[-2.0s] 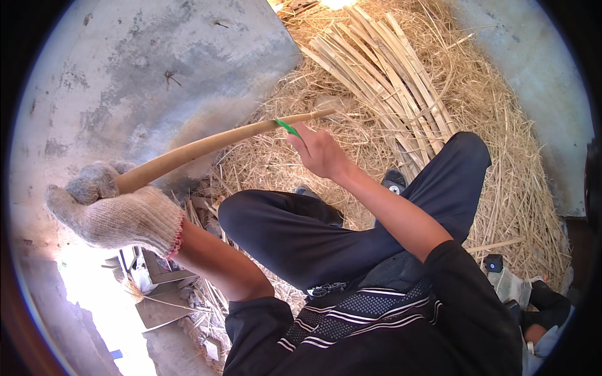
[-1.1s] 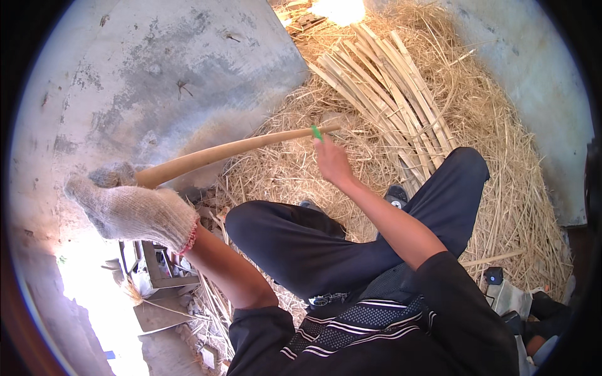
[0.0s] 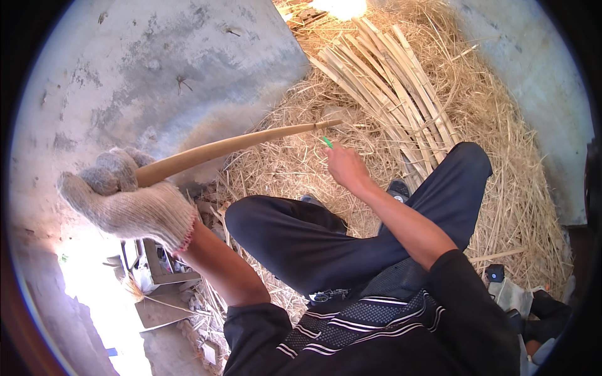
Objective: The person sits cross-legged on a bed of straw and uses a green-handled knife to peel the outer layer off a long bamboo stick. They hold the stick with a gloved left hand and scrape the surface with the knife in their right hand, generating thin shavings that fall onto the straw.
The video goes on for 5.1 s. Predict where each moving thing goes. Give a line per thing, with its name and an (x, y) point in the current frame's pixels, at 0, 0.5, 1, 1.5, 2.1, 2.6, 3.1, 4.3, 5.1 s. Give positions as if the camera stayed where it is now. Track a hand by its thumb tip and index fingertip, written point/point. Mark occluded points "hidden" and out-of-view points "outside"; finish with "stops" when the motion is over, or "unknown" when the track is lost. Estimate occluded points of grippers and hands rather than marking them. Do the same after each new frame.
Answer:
long bamboo stick: (237, 143) (236, 141) (232, 143) (231, 148) (224, 166) (242, 172) (259, 170) (241, 165) (235, 152)
green-handled knife: (327, 143) (301, 132) (294, 133) (338, 129) (257, 180) (267, 188) (285, 187) (325, 150) (290, 151)
left hand: (72, 178)/(99, 196) (69, 180)/(95, 194) (67, 183)/(98, 194) (68, 179)/(100, 211) (80, 190)/(109, 228) (90, 216)/(129, 255) (107, 221)/(135, 248) (93, 198)/(127, 229) (80, 195)/(111, 225)
right hand: (322, 154)/(325, 149) (301, 144)/(307, 146) (302, 148)/(304, 143) (340, 141)/(345, 142) (272, 193)/(283, 186) (284, 204)/(296, 196) (292, 211)/(307, 200) (324, 161)/(335, 161) (291, 166)/(301, 164)

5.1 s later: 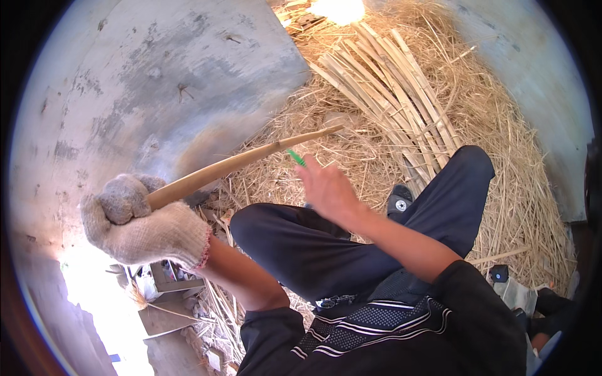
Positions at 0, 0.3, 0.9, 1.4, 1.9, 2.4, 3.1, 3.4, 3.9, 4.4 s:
long bamboo stick: (245, 159) (220, 169) (215, 162) (232, 165) (229, 170) (234, 169) (240, 159) (237, 160) (235, 165) (244, 158)
green-handled knife: (296, 158) (272, 168) (293, 156) (319, 155) (297, 159) (288, 167) (340, 166) (295, 162) (269, 168) (273, 168)
left hand: (86, 199)/(119, 231) (94, 202)/(117, 223) (88, 191)/(116, 213) (92, 198)/(121, 226) (90, 203)/(125, 234) (86, 206)/(126, 235) (86, 199)/(116, 221) (88, 201)/(112, 217) (90, 207)/(117, 228) (85, 202)/(114, 221)
right hand: (298, 172)/(308, 171) (283, 177)/(292, 173) (293, 171)/(302, 168) (317, 165)/(324, 165) (303, 170)/(312, 166) (301, 174)/(307, 167) (336, 175)/(343, 176) (300, 184)/(309, 178) (285, 181)/(291, 173) (289, 175)/(294, 166)

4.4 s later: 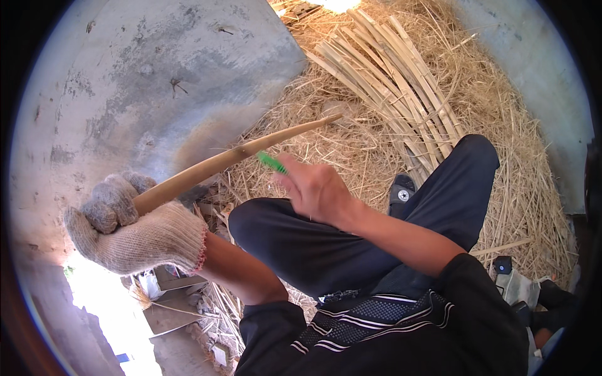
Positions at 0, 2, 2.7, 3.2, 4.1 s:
long bamboo stick: (235, 154) (239, 153) (241, 148) (240, 169) (244, 157)
green-handled knife: (270, 162) (324, 126) (325, 123) (275, 170) (297, 150)
left hand: (73, 213)/(102, 232) (74, 211)/(106, 237) (76, 209)/(109, 237) (93, 219)/(127, 246) (88, 199)/(124, 233)
right hand: (287, 168)/(292, 159) (324, 136)/(331, 137) (328, 131)/(336, 134) (289, 191)/(299, 184) (299, 169)/(313, 165)

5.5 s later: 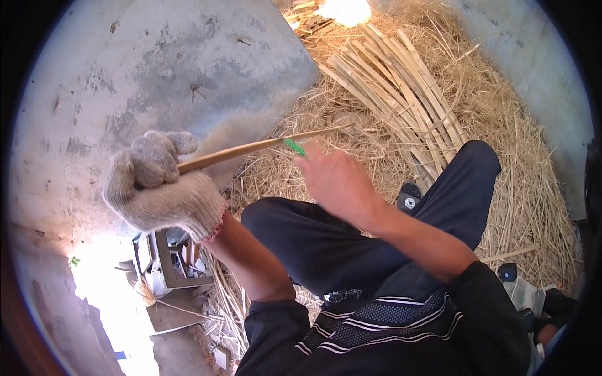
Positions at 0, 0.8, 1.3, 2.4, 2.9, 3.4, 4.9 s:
long bamboo stick: (259, 146) (261, 142) (258, 137) (259, 140) (250, 131) (255, 133) (260, 127)
green-handled knife: (294, 147) (324, 137) (304, 143) (336, 140) (287, 148) (280, 145) (290, 148)
left hand: (116, 165)/(143, 192) (114, 164)/(138, 193) (103, 164)/(134, 186) (102, 152)/(126, 185) (101, 140)/(117, 167) (103, 145)/(124, 172) (111, 114)/(129, 156)
right hand: (299, 164)/(311, 159) (326, 147)/(335, 151) (308, 156)/(316, 155) (333, 148)/(340, 151) (287, 159)/(297, 157) (282, 158)/(295, 158) (295, 168)/(306, 163)

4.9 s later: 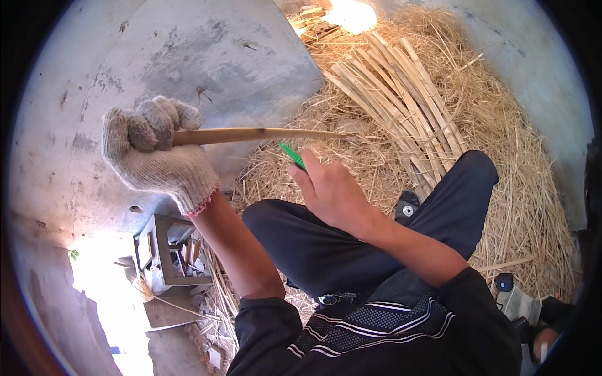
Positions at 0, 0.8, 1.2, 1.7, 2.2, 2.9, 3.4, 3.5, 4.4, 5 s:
long bamboo stick: (262, 133) (258, 135) (268, 142) (269, 142) (263, 150) (267, 145) (261, 149) (264, 142) (257, 146) (260, 142)
green-handled knife: (291, 153) (304, 153) (338, 150) (314, 149) (283, 157) (308, 144) (280, 153) (310, 146) (357, 153) (332, 145)
left hand: (123, 115)/(139, 155) (116, 126)/(133, 157) (119, 142)/(138, 176) (117, 148)/(142, 180) (113, 161)/(134, 191) (114, 159)/(134, 189) (114, 162)/(132, 192) (113, 159)/(133, 189) (115, 153)/(136, 184) (110, 156)/(132, 177)
right hand: (294, 173)/(306, 168) (303, 165)/(313, 164) (331, 159)/(339, 160) (314, 160)/(324, 163) (294, 169)/(304, 165) (307, 152)/(317, 154) (286, 166)/(295, 161) (309, 158)/(318, 153) (359, 157)/(365, 157) (332, 154)/(339, 159)

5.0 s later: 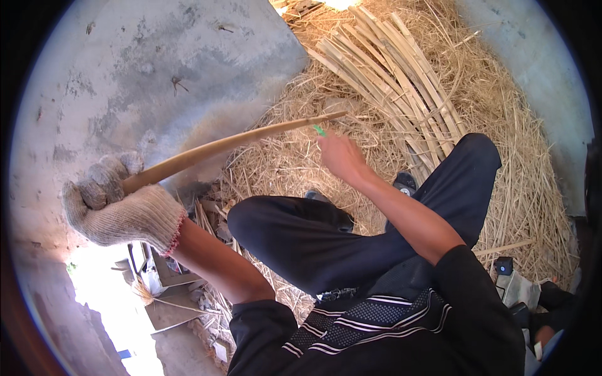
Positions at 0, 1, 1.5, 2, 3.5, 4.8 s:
long bamboo stick: (233, 141) (227, 146) (226, 160) (228, 176) (243, 144) (237, 134)
green-handled knife: (319, 131) (301, 117) (264, 159) (275, 173) (280, 149) (248, 140)
left hand: (70, 187)/(95, 207) (75, 197)/(94, 210) (77, 195)/(108, 228) (86, 216)/(118, 239) (77, 189)/(104, 217) (75, 156)/(90, 193)
right hand: (320, 141)/(327, 145) (304, 126)/(312, 131) (277, 169)/(290, 170) (280, 189)/(295, 185) (284, 167)/(301, 166) (256, 157)/(272, 157)

